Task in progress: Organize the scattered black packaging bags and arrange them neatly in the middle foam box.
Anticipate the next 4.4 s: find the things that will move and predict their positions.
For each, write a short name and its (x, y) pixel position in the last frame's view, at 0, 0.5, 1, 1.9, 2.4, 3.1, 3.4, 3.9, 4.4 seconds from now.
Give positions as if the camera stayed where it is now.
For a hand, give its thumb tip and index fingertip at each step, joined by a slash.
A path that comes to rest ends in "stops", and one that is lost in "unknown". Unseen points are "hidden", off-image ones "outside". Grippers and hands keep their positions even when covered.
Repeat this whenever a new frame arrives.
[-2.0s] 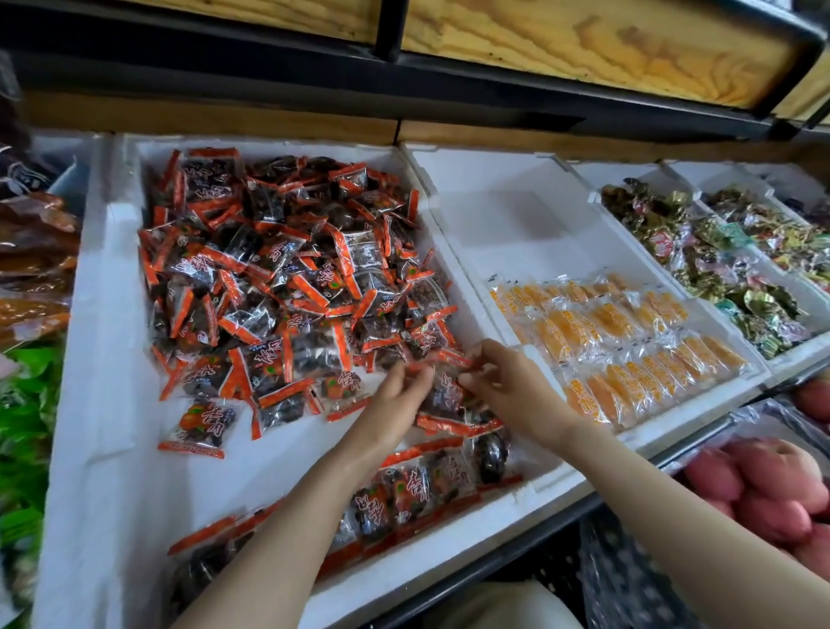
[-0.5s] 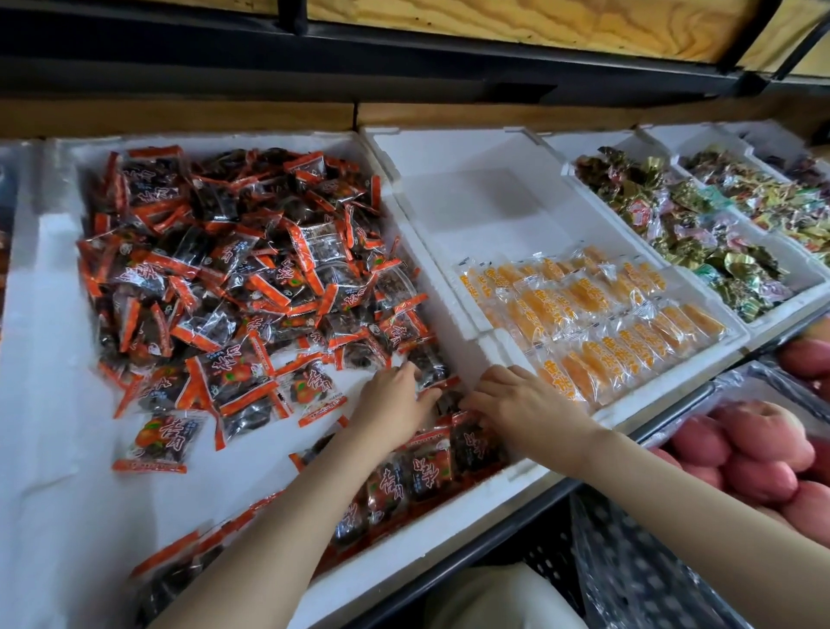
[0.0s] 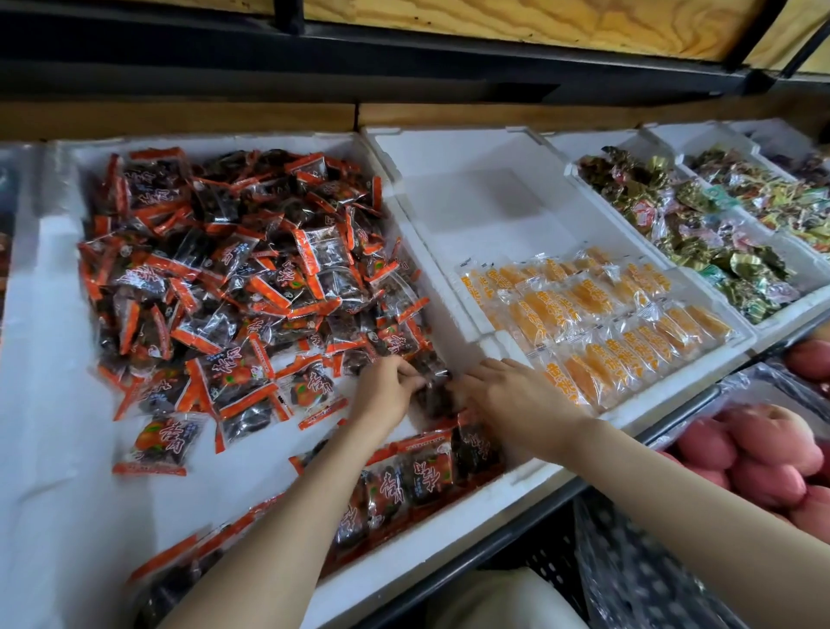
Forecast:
black snack packet with orange edges: (433, 386) (458, 370) (465, 365) (397, 399) (397, 400) (400, 407) hidden hidden hidden
black snack packet with orange edges: hidden (426, 373) (437, 392) (339, 432) (348, 406) (360, 417) hidden hidden hidden
black snack packet with orange edges: (311, 392) (311, 392) (311, 392) hidden hidden hidden (303, 392) (295, 432) (315, 439)
left hand: (422, 374)/(419, 378) (424, 360)/(427, 343) (428, 377)/(431, 362) (347, 399)/(331, 390) (371, 424)/(347, 376) (357, 397)/(345, 361) (265, 426)/(265, 378) (274, 439)/(226, 403) (262, 428)/(237, 401)
right hand: (480, 414)/(451, 389) (470, 347)/(464, 347) (484, 344)/(479, 345) (418, 368)/(395, 364) (416, 362)/(382, 370) (389, 369)/(363, 355) (328, 389)/(290, 352) (303, 423)/(283, 390) (295, 391)/(246, 348)

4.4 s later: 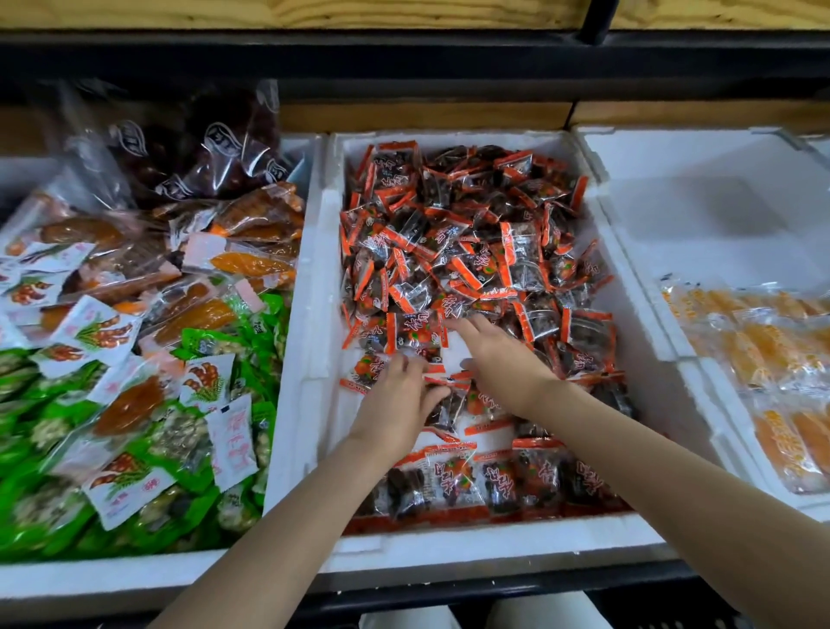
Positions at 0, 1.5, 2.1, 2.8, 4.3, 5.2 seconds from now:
black snack packet with orange edges: (368, 371) (368, 371) (369, 375) (372, 387) (387, 464) (410, 408)
black snack packet with orange edges: (418, 332) (324, 409) (261, 411) (279, 416) (320, 415) (351, 395)
left hand: (445, 383)/(427, 356) (290, 387)/(317, 382) (249, 406)/(235, 383) (273, 413)/(257, 385) (300, 404)/(300, 401) (353, 403)/(342, 389)
right hand: (474, 361)/(442, 314) (377, 348)/(381, 350) (363, 390)/(365, 343) (350, 413)/(365, 362) (376, 459)/(377, 443) (418, 416)/(415, 362)

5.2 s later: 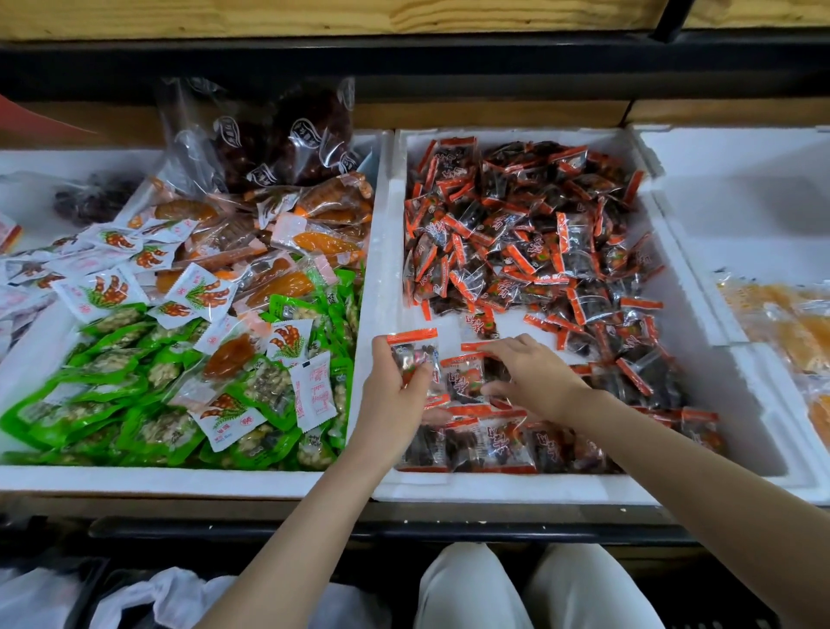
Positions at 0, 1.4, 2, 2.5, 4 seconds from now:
black snack packet with orange edges: (415, 361) (444, 352) (434, 324) (393, 304) (423, 316)
black snack packet with orange edges: (480, 320) (480, 320) (479, 316) (452, 335) (468, 334)
left hand: (426, 359)/(416, 347) (448, 348)/(440, 337) (440, 320)/(429, 301) (401, 306)/(388, 295) (424, 309)/(413, 297)
right hand: (475, 382)/(473, 335) (512, 369)/(485, 356) (472, 328)/(496, 297) (461, 324)/(466, 310) (469, 335)/(448, 302)

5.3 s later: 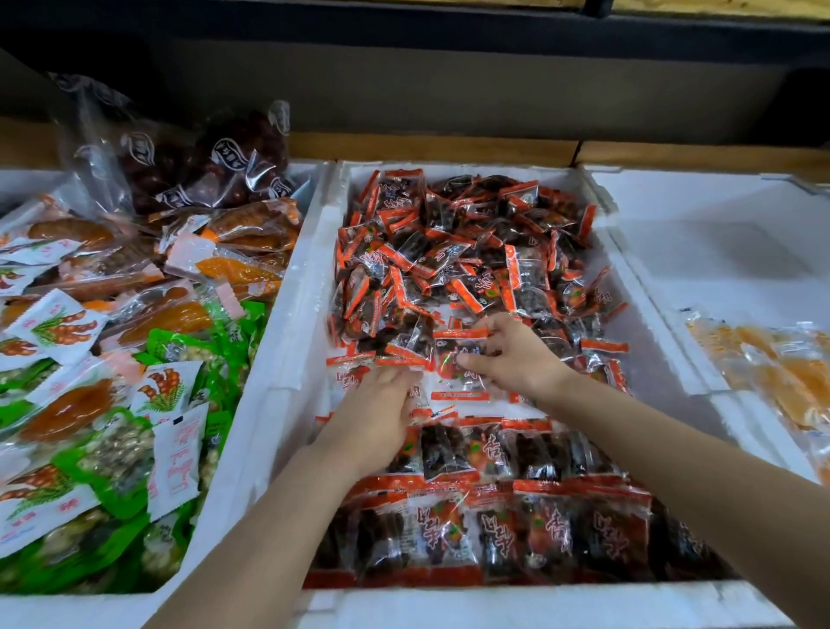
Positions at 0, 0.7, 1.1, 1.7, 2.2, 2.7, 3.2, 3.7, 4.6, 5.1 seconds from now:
black snack packet with orange edges: (460, 363) (442, 343) (450, 377) (439, 381) (439, 381) (439, 381) (439, 381) hidden hidden hidden
black snack packet with orange edges: hidden hidden hidden hidden hidden hidden hidden (522, 363) (519, 354) (492, 353)
left hand: (400, 396)/(424, 360) (403, 396)/(391, 355) (397, 392)/(408, 352) (362, 409)/(417, 348) (368, 411)/(425, 355) (422, 404)/(426, 366) (435, 392)/(440, 361) (485, 405)/(503, 377) (461, 337)/(430, 320) (463, 327)/(470, 340)
right hand: (452, 356)/(464, 331) (444, 329)/(452, 304) (446, 390)/(442, 345) (418, 334)/(422, 288) (431, 314)/(442, 290) (492, 381)/(456, 343) (507, 424)/(477, 385) (548, 407)/(567, 331) (501, 359)/(546, 333) (495, 347)/(509, 336)

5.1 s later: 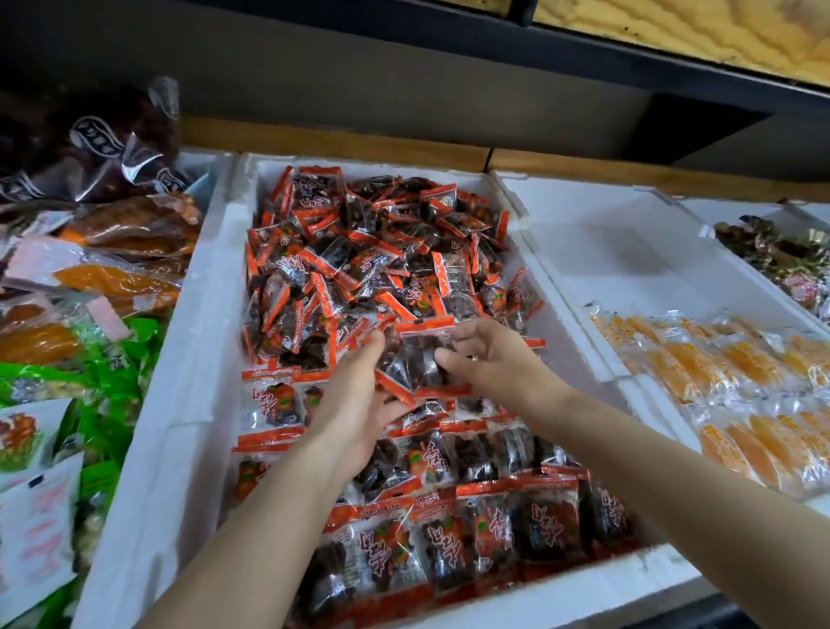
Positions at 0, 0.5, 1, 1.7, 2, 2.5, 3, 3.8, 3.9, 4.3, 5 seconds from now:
black snack packet with orange edges: (389, 366) (376, 341) (372, 343) (368, 345) (367, 345) (370, 346) (435, 390) (429, 368) (430, 369) (431, 370) (411, 371)
black snack packet with orange edges: (428, 359) (472, 391) hidden hidden hidden hidden hidden hidden hidden hidden hidden
black snack packet with orange edges: hidden (437, 349) (449, 347) (448, 356) (445, 366) (455, 389) hidden hidden hidden hidden hidden
left hand: (397, 334)/(403, 347) (403, 329)/(393, 336) (394, 320)/(384, 323) (389, 322)/(383, 326) (388, 325)/(386, 336) (398, 329)/(392, 350) (434, 331)/(437, 346) (450, 341)/(412, 306) (450, 344)/(414, 310) (447, 344)/(402, 313) (423, 339)/(384, 329)
right hand: (430, 353)/(442, 340) (463, 408)/(456, 359) (443, 347)/(463, 299) (437, 355)/(458, 333) (433, 372)/(451, 356) (456, 358)/(467, 339) (433, 415)/(443, 339) (490, 405)/(482, 352) (492, 405)/(477, 355) (522, 345)/(512, 305) (473, 321)/(503, 267)

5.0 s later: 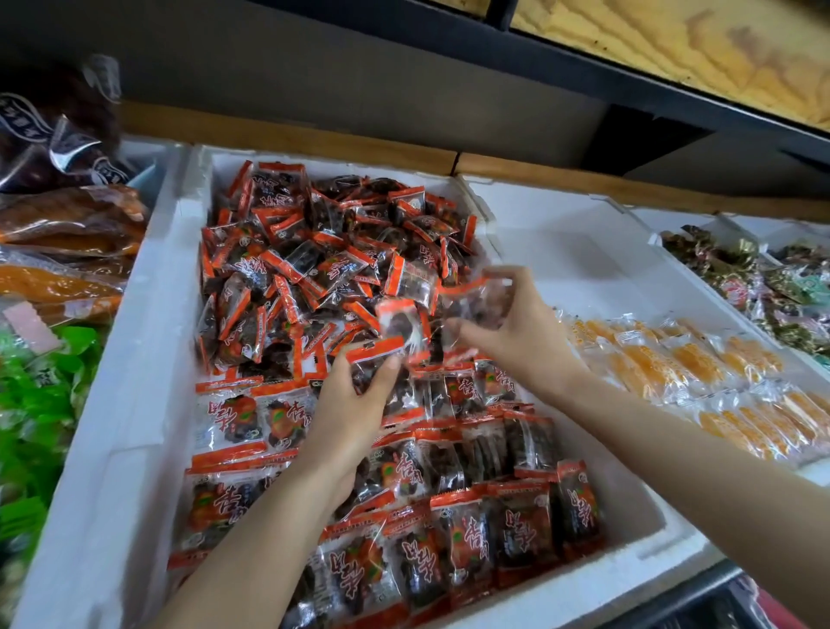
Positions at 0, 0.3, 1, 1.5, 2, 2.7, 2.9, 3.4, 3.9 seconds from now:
black snack packet with orange edges: (384, 379) (399, 406) (326, 349) (138, 361) outside outside outside outside outside
black snack packet with orange edges: (469, 309) (435, 383) (378, 352) (234, 340) (25, 488) (115, 624) (126, 589) outside (345, 499)
black snack packet with orange edges: hidden hidden (415, 323) (313, 439) (206, 601) outside outside hidden hidden
left hand: (397, 346)/(354, 334) (422, 353)/(400, 357) (367, 319)/(341, 309) (205, 317)/(179, 298) (2, 472)/outside (101, 626)/(78, 577) outside/(72, 603) outside outside/(34, 615)
right hand: (447, 327)/(476, 272) (401, 389)/(436, 340) (396, 345)/(406, 326) (283, 453)/(279, 417) outside/(174, 531) outside/(76, 620) (162, 616)/(141, 578) outside (354, 475)/(352, 507)

